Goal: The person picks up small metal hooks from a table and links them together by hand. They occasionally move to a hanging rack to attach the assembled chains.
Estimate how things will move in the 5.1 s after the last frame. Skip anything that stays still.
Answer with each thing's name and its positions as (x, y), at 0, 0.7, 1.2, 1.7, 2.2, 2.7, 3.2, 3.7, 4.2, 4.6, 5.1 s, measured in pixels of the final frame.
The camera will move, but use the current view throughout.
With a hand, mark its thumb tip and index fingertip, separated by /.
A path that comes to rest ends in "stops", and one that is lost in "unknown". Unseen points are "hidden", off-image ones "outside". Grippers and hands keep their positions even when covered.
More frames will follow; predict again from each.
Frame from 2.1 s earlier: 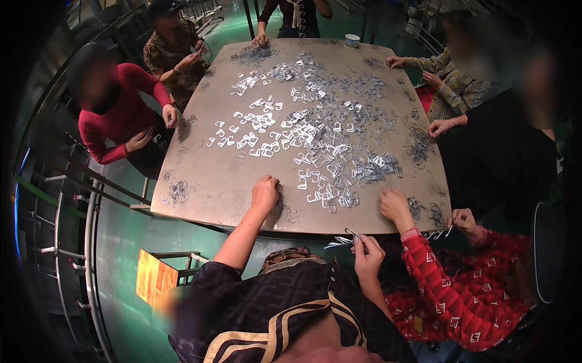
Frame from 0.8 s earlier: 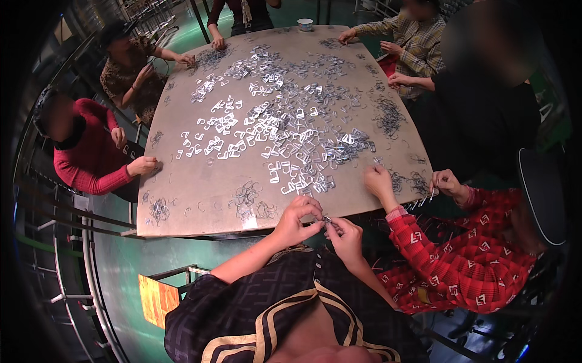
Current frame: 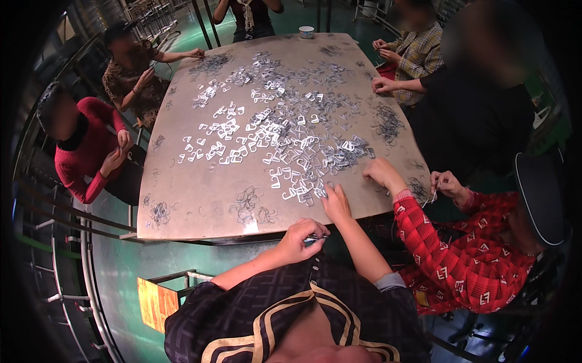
chain of linked metal hooks: (314, 239) (314, 230) (323, 227) (327, 230) (329, 230) (323, 232) (323, 231) (322, 230) (319, 228) (315, 238) (311, 231)
flat silver metal hook: (325, 193) (322, 213) (326, 220) hidden hidden hidden hidden hidden hidden hidden hidden
flat silver metal hook: hidden hidden hidden hidden hidden hidden hidden hidden hidden (333, 186) (327, 201)
left hand: (321, 241)/(318, 239) (322, 232)/(320, 227) (324, 234)/(324, 230) (269, 170)/(268, 171) (278, 191)/(275, 188) (258, 198)/(256, 199) (267, 185)/(269, 186) (318, 229)/(318, 226) (319, 232)/(322, 230) (321, 242)/(322, 239) (316, 234)/(316, 231)
right hand: (324, 198)/(326, 187) (331, 213)/(332, 204) (335, 223)/(336, 217) (340, 230)/(341, 223) (340, 232)/(340, 224) (333, 233)/(333, 225) (332, 234)/(333, 224) (327, 232)/(331, 219) (338, 227)/(341, 216) (330, 192)/(339, 184) (326, 205)/(325, 197)

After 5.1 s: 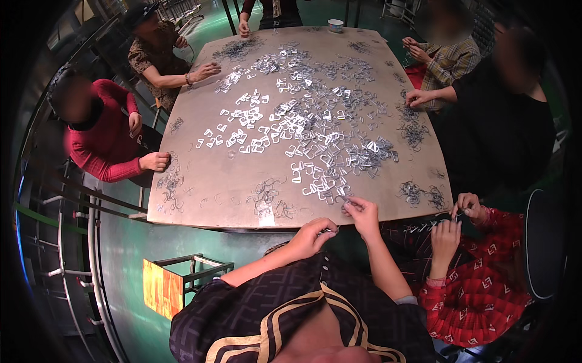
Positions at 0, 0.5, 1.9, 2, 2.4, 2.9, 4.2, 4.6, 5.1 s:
flat silver metal hook: (346, 201) (341, 221) hidden hidden hidden hidden hidden hidden hidden
left hand: (332, 235)/(333, 232) (335, 235)/(336, 230) (290, 177)/(288, 180) (289, 179)/(287, 180) (329, 221)/(327, 216) (334, 230)/(330, 225) (338, 231)/(336, 226) (331, 232)/(330, 227) (255, 190)/(255, 188)
right hand: (345, 206)/(345, 197) (346, 226)/(348, 213) (345, 229)/(349, 215) (346, 229)/(351, 215) (345, 225)/(353, 212) (352, 219)/(360, 206) (348, 224)/(347, 212) (343, 229)/(344, 216) (349, 228)/(351, 215)

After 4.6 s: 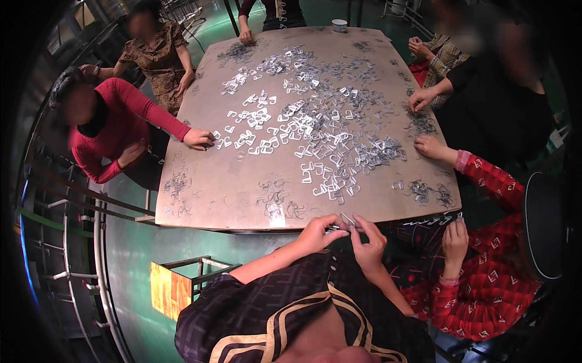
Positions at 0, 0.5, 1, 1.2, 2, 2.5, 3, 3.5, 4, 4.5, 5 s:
chain of linked metal hooks: (338, 228) (347, 226) (352, 222) (351, 222) (343, 223) (335, 235) (334, 231) (343, 220) (341, 225) (347, 225) (350, 223)
flat silver metal hook: hidden hidden hidden hidden hidden hidden (367, 189) (347, 211) hidden hidden hidden
left hand: (343, 232)/(342, 226) (265, 191)/(265, 189) (280, 191)/(277, 192) (278, 192)/(274, 189) (339, 226)/(338, 221) (341, 237)/(338, 235) (343, 234)/(341, 230) (346, 229)/(344, 223) (288, 186)/(286, 186) (289, 185)/(287, 183) (344, 222)/(344, 219)
right hand: (355, 228)/(356, 215) (361, 227)/(363, 214) (361, 224)/(365, 209) (362, 223)/(366, 207) (348, 227)/(351, 209) (350, 195)/(356, 185) (365, 193)/(365, 186) (353, 218)/(354, 214) (355, 224)/(356, 221) stops

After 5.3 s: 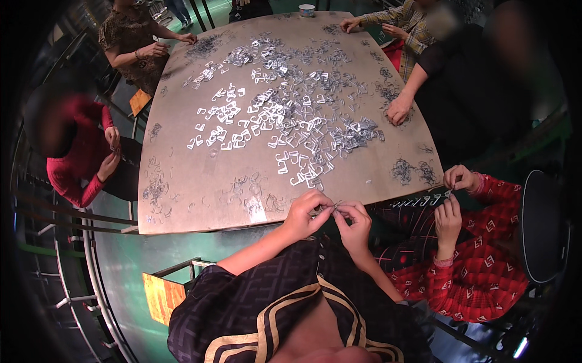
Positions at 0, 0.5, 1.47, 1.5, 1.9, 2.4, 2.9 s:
chain of linked metal hooks: (332, 209) (333, 209) (326, 233) (328, 234) (343, 248) (348, 253) (356, 245)
flat silver metal hook: hidden hidden hidden hidden (347, 193) (359, 210) (368, 224)
left hand: (330, 210)/(329, 205) (327, 215)/(329, 209) (323, 221)/(324, 221) (324, 221)/(325, 220) (341, 234)/(342, 234) (346, 237)/(346, 237) (355, 235)/(356, 235)
right hand: (335, 211)/(338, 208) (338, 209)/(341, 205) (324, 178)/(328, 174) (325, 179)/(329, 175) (344, 198)/(350, 191) (359, 213)/(359, 213) (368, 227)/(368, 229)

